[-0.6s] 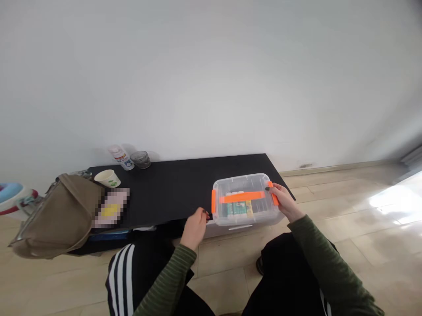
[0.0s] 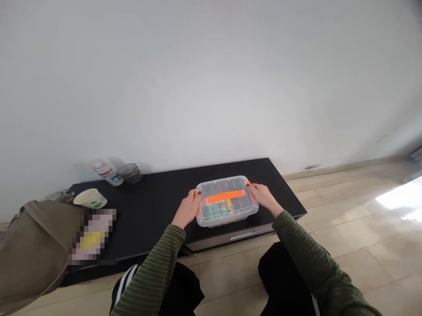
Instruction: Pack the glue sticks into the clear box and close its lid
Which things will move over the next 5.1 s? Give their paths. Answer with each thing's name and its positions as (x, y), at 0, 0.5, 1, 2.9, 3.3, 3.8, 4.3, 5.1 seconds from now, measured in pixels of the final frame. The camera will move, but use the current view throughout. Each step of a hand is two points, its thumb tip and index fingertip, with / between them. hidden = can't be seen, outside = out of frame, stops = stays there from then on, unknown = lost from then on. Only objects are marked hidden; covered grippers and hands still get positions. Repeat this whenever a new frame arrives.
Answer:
clear box with orange latches: (226, 205) (225, 201) (225, 200) (204, 187) (191, 191) stops
clear lid with orange handle: (225, 197) (224, 194) (226, 194) (266, 183) stops
left hand: (200, 192)/(202, 194) (196, 191)/(200, 192) (194, 192)/(200, 193) (205, 207)/(205, 206) (198, 203)/(196, 192) (224, 205)/(222, 202) (236, 206)/(230, 203) (236, 212)/(234, 195)
right hand: (248, 185)/(253, 194) (249, 178)/(247, 175) (245, 182)/(246, 172) (206, 197)/(206, 192) (211, 185)/(209, 173) (234, 207)/(229, 200) (247, 198)/(251, 190) (238, 186)/(236, 179)

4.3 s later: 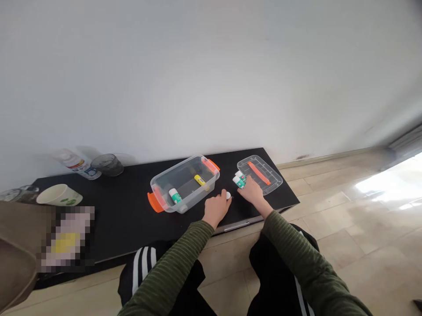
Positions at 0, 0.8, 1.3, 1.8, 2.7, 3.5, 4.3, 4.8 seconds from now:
green glue stick: hidden hidden (175, 196) (175, 194) (238, 186) (240, 178) (242, 182) (243, 185)
yellow glue stick: (200, 180) (200, 180) (186, 185) (172, 189) (240, 180) (245, 179) stops
left hand: (230, 198)/(224, 195) (230, 204)/(227, 187) (213, 215)/(213, 201) (207, 212)/(208, 200) (214, 191)/(215, 195) (228, 200)/(222, 187) (222, 201)/(220, 188) (196, 185)/(199, 217)
right hand: (241, 189)/(245, 181) (233, 178)/(231, 171) unknown

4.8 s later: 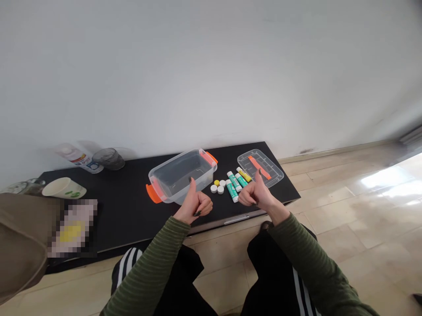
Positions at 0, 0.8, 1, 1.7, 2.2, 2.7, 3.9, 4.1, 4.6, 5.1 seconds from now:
green glue stick: (242, 181) (242, 181) (242, 181) (242, 181) (242, 181) (242, 181) (241, 179) (242, 179) (241, 177) (232, 187)
white glue cap: (214, 188) (214, 189) (213, 188) (214, 184) (217, 187) (219, 190) (233, 180) stops
white glue cap: (220, 190) (220, 190) (220, 190) hidden hidden hidden (221, 189) (221, 189) (218, 185) (217, 181)
left hand: (193, 179)/(197, 210) (215, 192)/(213, 188) (214, 190)/(212, 186) (211, 180)/(211, 183) (215, 183)/(216, 183) (219, 187)/(220, 187) (222, 195)/(220, 191) (221, 193)/(220, 191) (221, 189)/(219, 187) (217, 179)/(218, 181)
right hand: (249, 173)/(250, 199) (230, 195)/(235, 192) (232, 194)/(238, 195) (232, 196)/(233, 191) (232, 198)/(231, 193) (231, 204)/(230, 201) (238, 190)/(242, 190) (246, 183)/(248, 182) (243, 185)/(247, 184) (236, 193)/(235, 187)

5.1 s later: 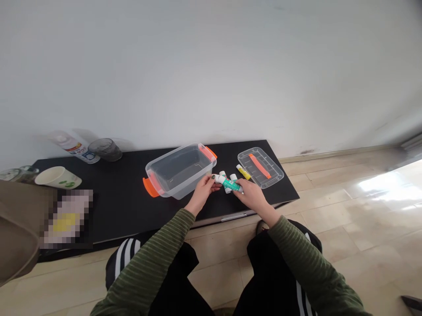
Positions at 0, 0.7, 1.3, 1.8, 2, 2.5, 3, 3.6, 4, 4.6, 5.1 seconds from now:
green glue stick: (224, 176) (224, 176) (224, 176) (224, 176) (224, 176) (221, 178) (219, 189) (224, 193) (224, 191) (228, 183) (228, 182)
green glue stick: (231, 185) (233, 185) (245, 175) (243, 179) stops
white glue cap: (217, 178) (222, 180) (238, 169) (238, 174) stops
white glue cap: hidden hidden hidden (220, 179) (219, 179) (212, 180) (207, 181) (216, 186) (218, 183) (223, 179) (225, 176)
left hand: (216, 176)/(217, 178) (221, 180)/(222, 178) (220, 180)/(223, 172) (217, 183)/(221, 180) (217, 183)/(220, 178) (215, 181)/(212, 177) (208, 180)/(212, 180) (215, 183)/(217, 182) (218, 182)/(220, 181) (212, 184)/(216, 174) (214, 187)/(216, 183)
right hand: (235, 191)/(235, 185) (236, 192)/(233, 184) (246, 183)/(249, 183) (245, 185)/(247, 183) (232, 182)/(233, 181) (223, 184)/(229, 182) (228, 193)/(229, 189) (227, 199)/(229, 194) (226, 199)/(227, 200) (227, 190)/(234, 187) (240, 173)/(240, 171)

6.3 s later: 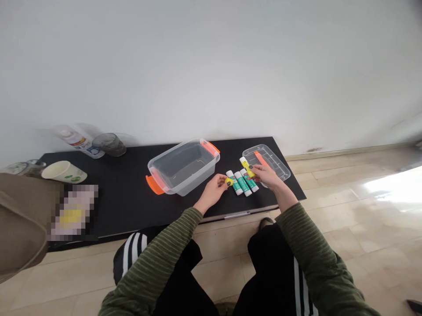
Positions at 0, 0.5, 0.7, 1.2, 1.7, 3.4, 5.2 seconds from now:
clear box with orange latches: (183, 167) (183, 167) (183, 167) (183, 167) (183, 167) (192, 190) (194, 186)
yellow glue stick: (247, 168) (241, 184) (242, 184) (237, 186) (233, 190) hidden (174, 222)
yellow glue cap: (229, 181) (225, 180) (225, 182) (224, 185) (220, 188) hidden hidden
left hand: (231, 184)/(228, 180) (225, 180)/(227, 177) (226, 184)/(226, 181) (227, 190)/(225, 183) (223, 192)/(222, 185) (167, 211)/(162, 196) (172, 206)/(166, 192)
right hand: (248, 168)/(247, 172) (243, 180)/(245, 188) (241, 179)/(243, 186) (236, 175)/(233, 184) (231, 178)/(229, 186) (186, 216)/(182, 215) unknown

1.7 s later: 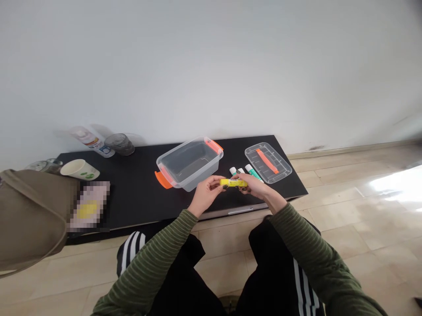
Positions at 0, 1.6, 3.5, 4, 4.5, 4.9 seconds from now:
clear box with orange latches: (189, 163) (195, 187) (198, 183) stops
green glue stick: (235, 174) (235, 174) hidden (189, 202) stops
green glue stick: (253, 173) (253, 173) (253, 173) (253, 173) (247, 175) (245, 158)
yellow glue stick: (236, 183) hidden (183, 212) stops
white glue cap: (249, 168) (249, 168) (249, 168) (246, 169) (243, 170) (243, 149)
white glue cap: (233, 170) hidden hidden (181, 196) stops
left hand: (226, 186)/(226, 180) (175, 204)/(170, 190) (179, 199)/(174, 187) stops
right hand: (235, 174)/(232, 181) (192, 210)/(188, 209) unknown

